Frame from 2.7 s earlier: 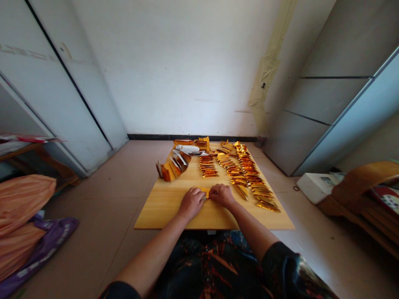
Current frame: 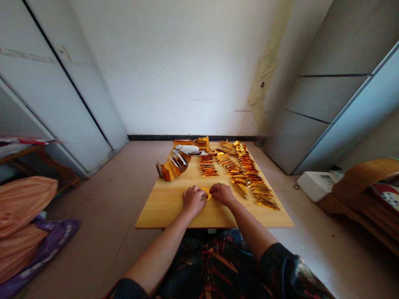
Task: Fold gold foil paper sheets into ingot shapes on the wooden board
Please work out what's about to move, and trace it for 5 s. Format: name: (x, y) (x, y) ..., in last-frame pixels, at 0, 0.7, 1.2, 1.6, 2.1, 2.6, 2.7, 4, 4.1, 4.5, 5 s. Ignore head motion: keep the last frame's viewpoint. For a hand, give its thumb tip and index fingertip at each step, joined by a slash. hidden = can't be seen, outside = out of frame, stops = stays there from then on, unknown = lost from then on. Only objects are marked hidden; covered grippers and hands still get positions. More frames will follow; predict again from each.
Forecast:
left hand: (204, 199)/(207, 197) (201, 196)/(203, 193) (199, 195)/(201, 189) (199, 196)/(202, 198) (197, 201)/(203, 199) (195, 202)/(203, 198) (196, 201)/(203, 198) (200, 199)/(202, 198) (200, 199)/(203, 198) (197, 202)/(204, 196) (196, 203)/(204, 198)
right hand: (213, 193)/(210, 193) (207, 199)/(204, 201) (206, 200)/(204, 198) (203, 196)/(205, 199) (207, 200)/(205, 201) (204, 196)/(204, 199) (205, 196)/(204, 199) (205, 202)/(203, 199) stops

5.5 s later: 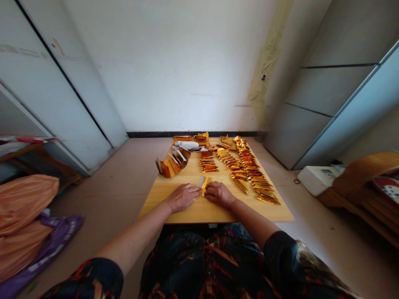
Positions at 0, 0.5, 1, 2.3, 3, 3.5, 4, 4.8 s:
left hand: (194, 198)/(203, 194) (194, 199)/(202, 194) (191, 199)/(201, 194) (191, 199)/(201, 192) (198, 196)/(200, 195) (201, 194)/(200, 197) (200, 192)/(200, 194) (197, 196)/(202, 195)
right hand: (205, 195)/(205, 195) (204, 196)/(200, 191) (206, 201)/(203, 196) (205, 206)/(200, 195) (205, 196)/(205, 196) (204, 192)/(205, 195) (208, 193)/(204, 191) (203, 188)/(204, 189)

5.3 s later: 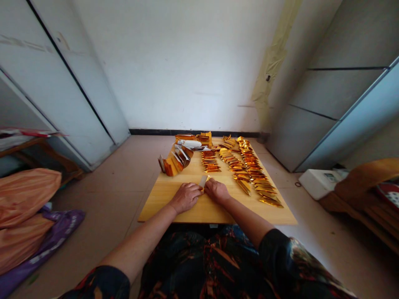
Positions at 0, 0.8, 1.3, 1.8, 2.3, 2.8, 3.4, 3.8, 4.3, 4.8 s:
left hand: (197, 196)/(204, 195) (198, 199)/(205, 194) (198, 198)/(204, 195) (198, 198)/(204, 195) (198, 198)/(203, 196) (198, 198)/(203, 195) (204, 192)/(204, 192) (195, 188)/(199, 190) (196, 189)/(199, 191) (200, 189)/(200, 190)
right hand: (205, 187)/(207, 188) (205, 188)/(206, 187) (206, 186)/(206, 187) (206, 191)/(207, 188) (212, 187)/(209, 186) (204, 190)/(208, 186) (210, 185)/(209, 187) (204, 196)/(205, 198) (208, 195)/(208, 195) (207, 194)/(209, 195)

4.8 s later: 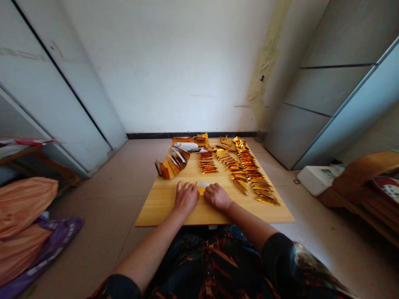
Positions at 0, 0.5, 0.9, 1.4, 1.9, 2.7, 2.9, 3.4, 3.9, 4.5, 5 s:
right hand: (205, 195)/(206, 197) (207, 193)/(208, 195) (205, 190)/(206, 191) (206, 194)/(206, 192) (209, 191)/(208, 192) (208, 188)/(209, 189) (207, 187)/(209, 188) stops

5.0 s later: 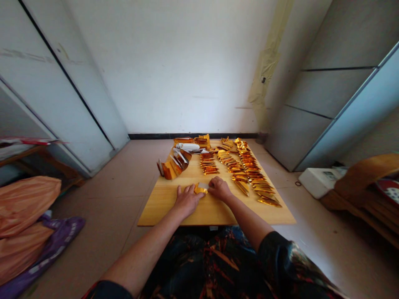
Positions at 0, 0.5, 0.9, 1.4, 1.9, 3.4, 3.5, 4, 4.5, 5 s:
left hand: (198, 198)/(204, 195) (196, 194)/(197, 194) (194, 193)/(196, 194) (191, 192)/(198, 186) (193, 192)/(198, 188) (194, 195)/(198, 196) stops
right hand: (210, 188)/(210, 187) (204, 197)/(204, 198) (201, 200)/(197, 198) (199, 203)/(195, 198) (198, 203)/(195, 198) (204, 201)/(200, 192) (204, 200)/(201, 192) (199, 197)/(199, 197) (203, 196)/(200, 196) (203, 197)/(200, 199)

